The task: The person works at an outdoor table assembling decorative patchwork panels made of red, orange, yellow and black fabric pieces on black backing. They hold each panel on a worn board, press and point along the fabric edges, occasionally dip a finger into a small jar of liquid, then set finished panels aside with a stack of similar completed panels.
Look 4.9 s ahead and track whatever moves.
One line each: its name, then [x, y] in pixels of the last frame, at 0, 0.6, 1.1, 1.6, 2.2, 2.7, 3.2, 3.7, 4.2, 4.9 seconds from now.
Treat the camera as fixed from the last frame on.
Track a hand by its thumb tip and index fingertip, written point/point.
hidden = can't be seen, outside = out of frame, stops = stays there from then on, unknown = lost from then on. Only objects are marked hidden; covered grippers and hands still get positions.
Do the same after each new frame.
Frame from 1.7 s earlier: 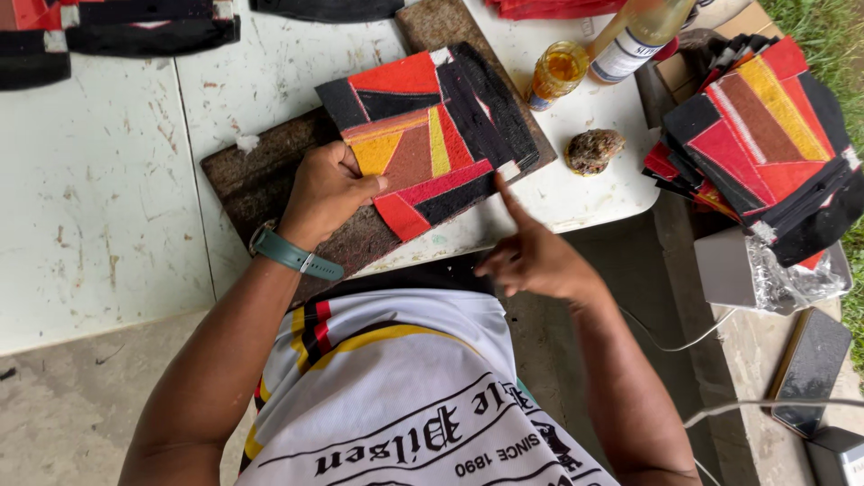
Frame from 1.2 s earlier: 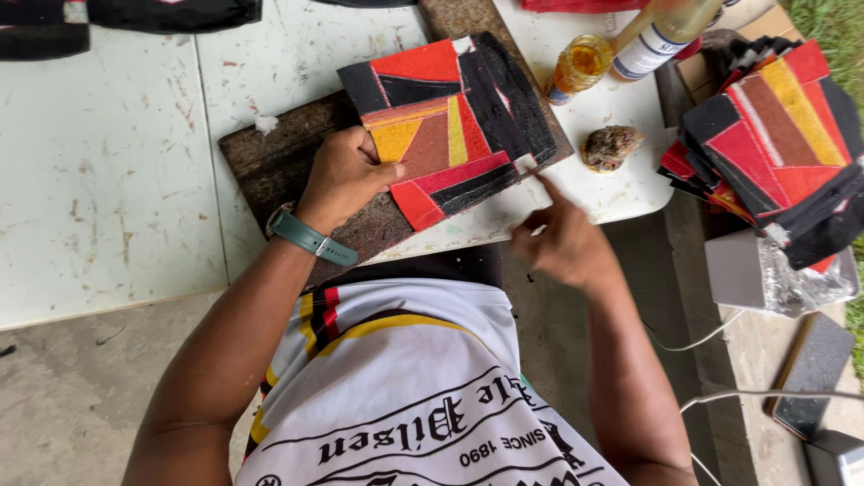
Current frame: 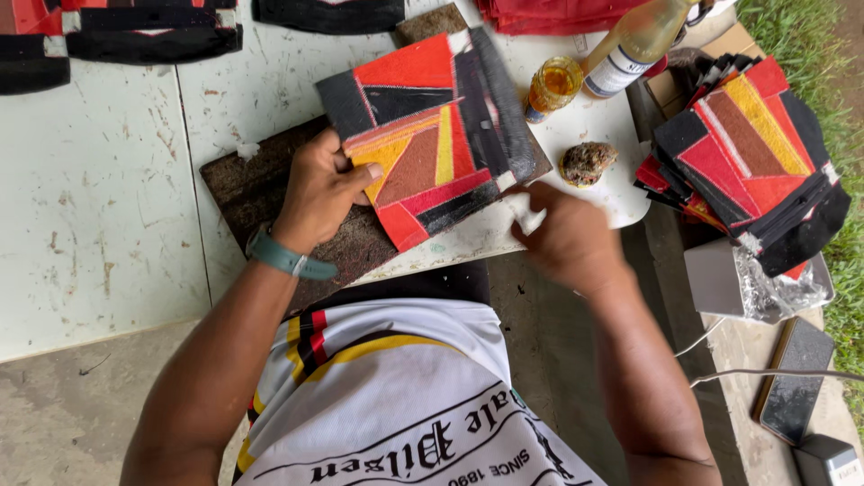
patchwork panel with yellow triangle: [429, 135] [423, 134] [426, 135] [431, 137] [433, 136] [433, 136] [419, 123] [411, 140] [424, 137] [423, 135]
left hand: [377, 166]/[373, 142] [377, 174]/[375, 146] [375, 166]/[370, 132] [375, 166]/[369, 134] [377, 165]/[371, 131] [376, 101]/[357, 72] [394, 75]/[390, 62] [383, 175]/[379, 160] [388, 181]/[379, 169] [389, 181]/[379, 163]
right hand: [517, 223]/[515, 182] [578, 117]/[547, 92] [534, 229]/[515, 141] [465, 282]/[454, 193] [450, 269]/[417, 226] [506, 245]/[483, 192] [569, 150]/[577, 115] [579, 124]/[541, 94] [545, 247]/[535, 155] [478, 254]/[482, 209]

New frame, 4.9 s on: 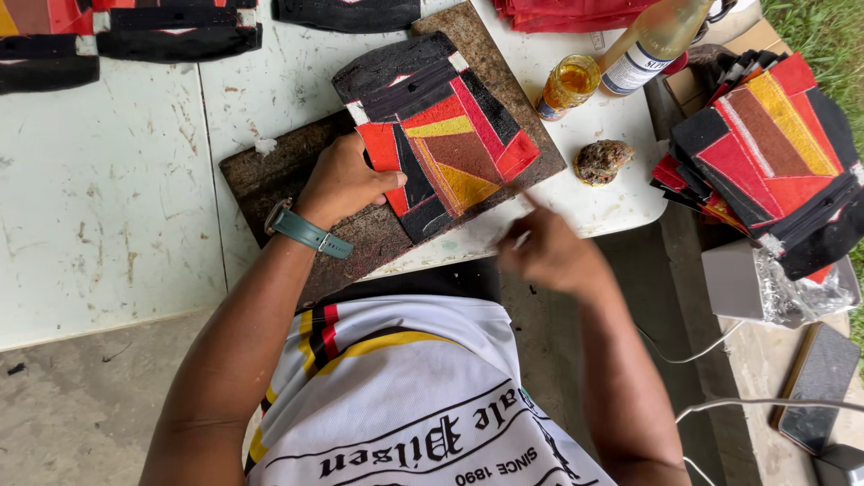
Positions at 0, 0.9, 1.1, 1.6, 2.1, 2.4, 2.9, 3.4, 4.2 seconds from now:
left hand: [402, 178]/[392, 160] [402, 164]/[397, 160] [400, 167]/[387, 171] [398, 170]/[394, 157] [399, 168]/[392, 149] [390, 155]/[376, 132] [381, 109]/[354, 78] [404, 88]/[381, 41] [420, 75]/[423, 23]
right hand: [489, 252]/[494, 207] [589, 124]/[563, 89] [593, 123]/[563, 99] [578, 227]/[559, 128] [474, 284]/[453, 198] [455, 293]/[436, 213] [453, 294]/[434, 231] [542, 209]/[529, 154] [469, 262]/[449, 227]

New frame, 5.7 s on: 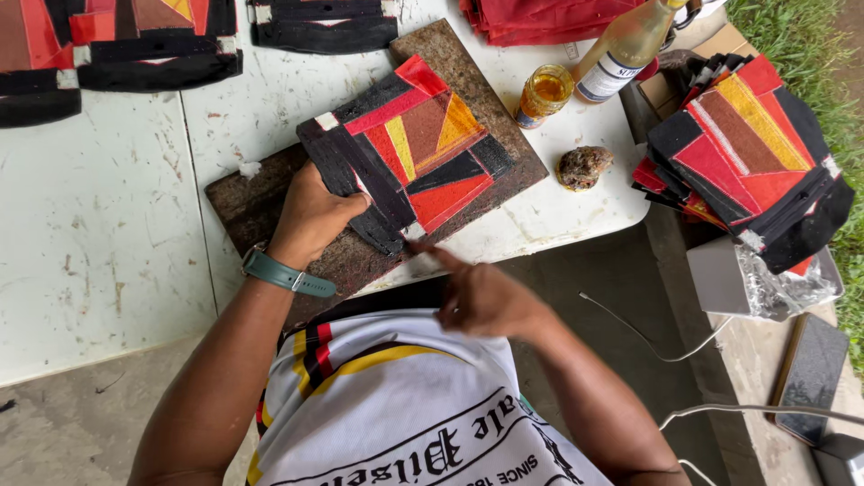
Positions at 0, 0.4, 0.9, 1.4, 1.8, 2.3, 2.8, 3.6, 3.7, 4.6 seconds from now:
left hand: [368, 197]/[362, 171] [368, 196]/[364, 168] [371, 188]/[363, 170] [358, 175]/[359, 164] [353, 174]/[358, 165] [350, 175]/[347, 163] [346, 191]/[330, 174] stops
right hand: [460, 288]/[456, 194] [486, 255]/[492, 175] [515, 163]/[532, 141] [567, 117]/[534, 99] [582, 153]/[568, 115] [489, 258]/[481, 170] [453, 297]/[432, 218] [424, 306]/[402, 238] [434, 290]/[415, 225] [476, 255]/[443, 206]

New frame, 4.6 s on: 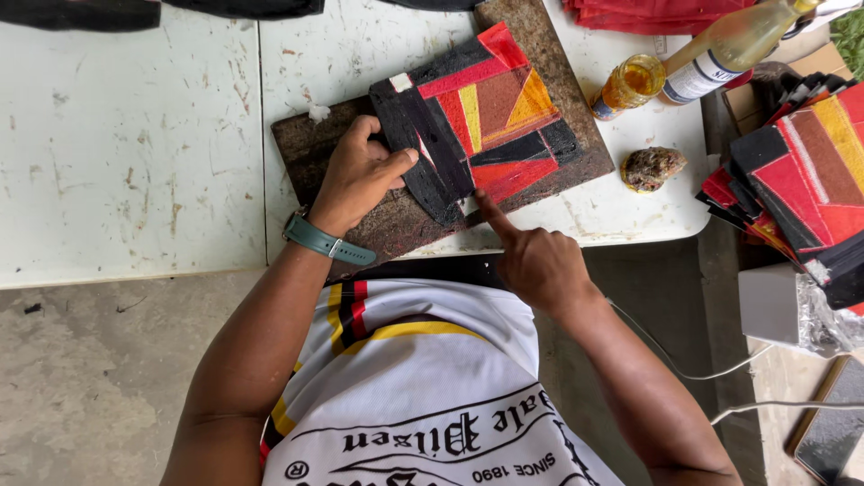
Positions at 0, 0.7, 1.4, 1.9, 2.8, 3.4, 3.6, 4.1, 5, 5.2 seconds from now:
patchwork panel with yellow triangle: [475, 121] [471, 123] [476, 123] [474, 122] [462, 128] [470, 125] [474, 125] [475, 125] outside outside
left hand: [412, 152]/[395, 133] [408, 154]/[391, 131] [411, 153]/[396, 132] [411, 154]/[393, 131] [400, 159]/[384, 134] [406, 156]/[389, 133] [405, 157]/[388, 135] [417, 138]/[408, 131] [272, 28]/outside outside
right hand: [521, 242]/[498, 186] [588, 208]/[569, 147] [560, 185]/[554, 160] [514, 283]/[496, 197] [629, 112]/[652, 74] [511, 256]/[524, 165] [470, 293]/[468, 199] [485, 262]/[471, 198] [537, 211]/[565, 166] [541, 208]/[568, 162]

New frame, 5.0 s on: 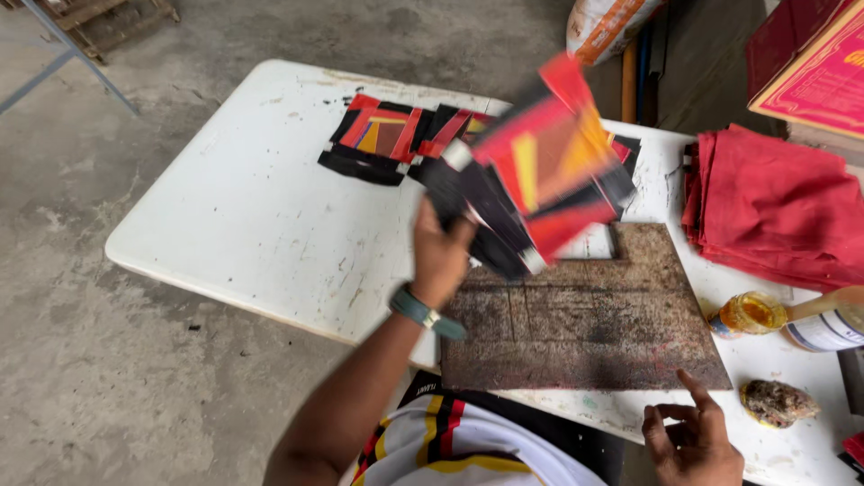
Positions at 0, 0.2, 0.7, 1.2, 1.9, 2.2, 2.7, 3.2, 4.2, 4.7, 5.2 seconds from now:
patchwork panel with yellow triangle: [533, 169] [409, 96] [370, 132] [409, 125] [432, 156] [444, 174] stops
patchwork panel with long yellow stripe: outside outside outside outside outside outside [577, 282] [582, 315] [606, 304] stops
left hand: [477, 213]/[457, 179] [379, 142]/[346, 111] [351, 147]/[336, 140] [427, 116]/[387, 97] [696, 296]/[694, 262] [714, 357]/[711, 323] [566, 332]/[564, 301] [535, 320]/[540, 309] [562, 312]/[564, 275] stops
right hand: [650, 415]/[687, 380] [655, 413]/[691, 376] [650, 427]/[667, 384] [657, 436]/[675, 396] outside outside [772, 386]/[841, 340] [786, 349]/[746, 321] [657, 467]/[681, 382] [576, 460]/[580, 386] [633, 445]/[624, 396]

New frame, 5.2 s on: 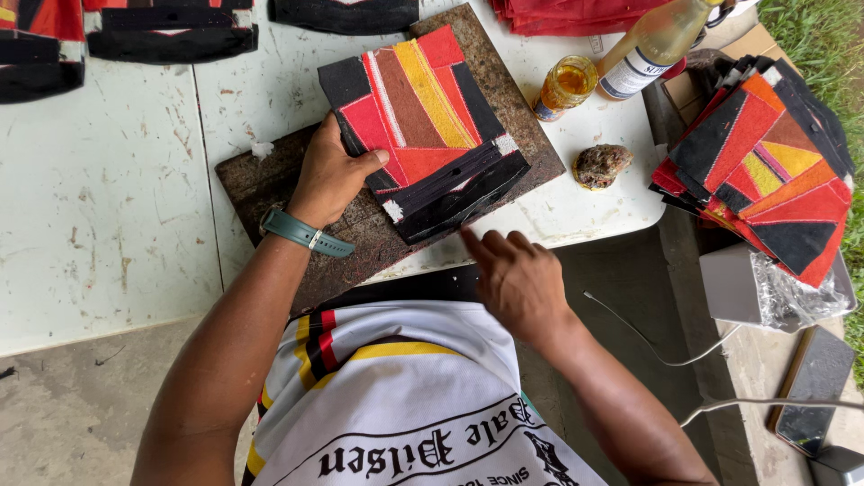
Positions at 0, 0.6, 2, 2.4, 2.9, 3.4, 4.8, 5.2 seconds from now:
patchwork panel with long yellow stripe: [423, 131] [417, 144] [426, 140] [429, 139] [429, 141] [430, 142] [428, 146] [438, 151]
left hand: [385, 155]/[370, 109] [377, 166]/[366, 127] [383, 168]/[372, 131] [384, 168]/[371, 122] [371, 104]/[331, 59] [402, 127]/[369, 79] [381, 185]/[375, 163] [389, 194]/[379, 170]
right hand: [490, 259]/[470, 218] [606, 124]/[576, 86] [443, 316]/[422, 218] [462, 311]/[443, 234] [513, 255]/[500, 193] [531, 250]/[524, 197] [617, 184]/[608, 125] [537, 251]/[534, 169]

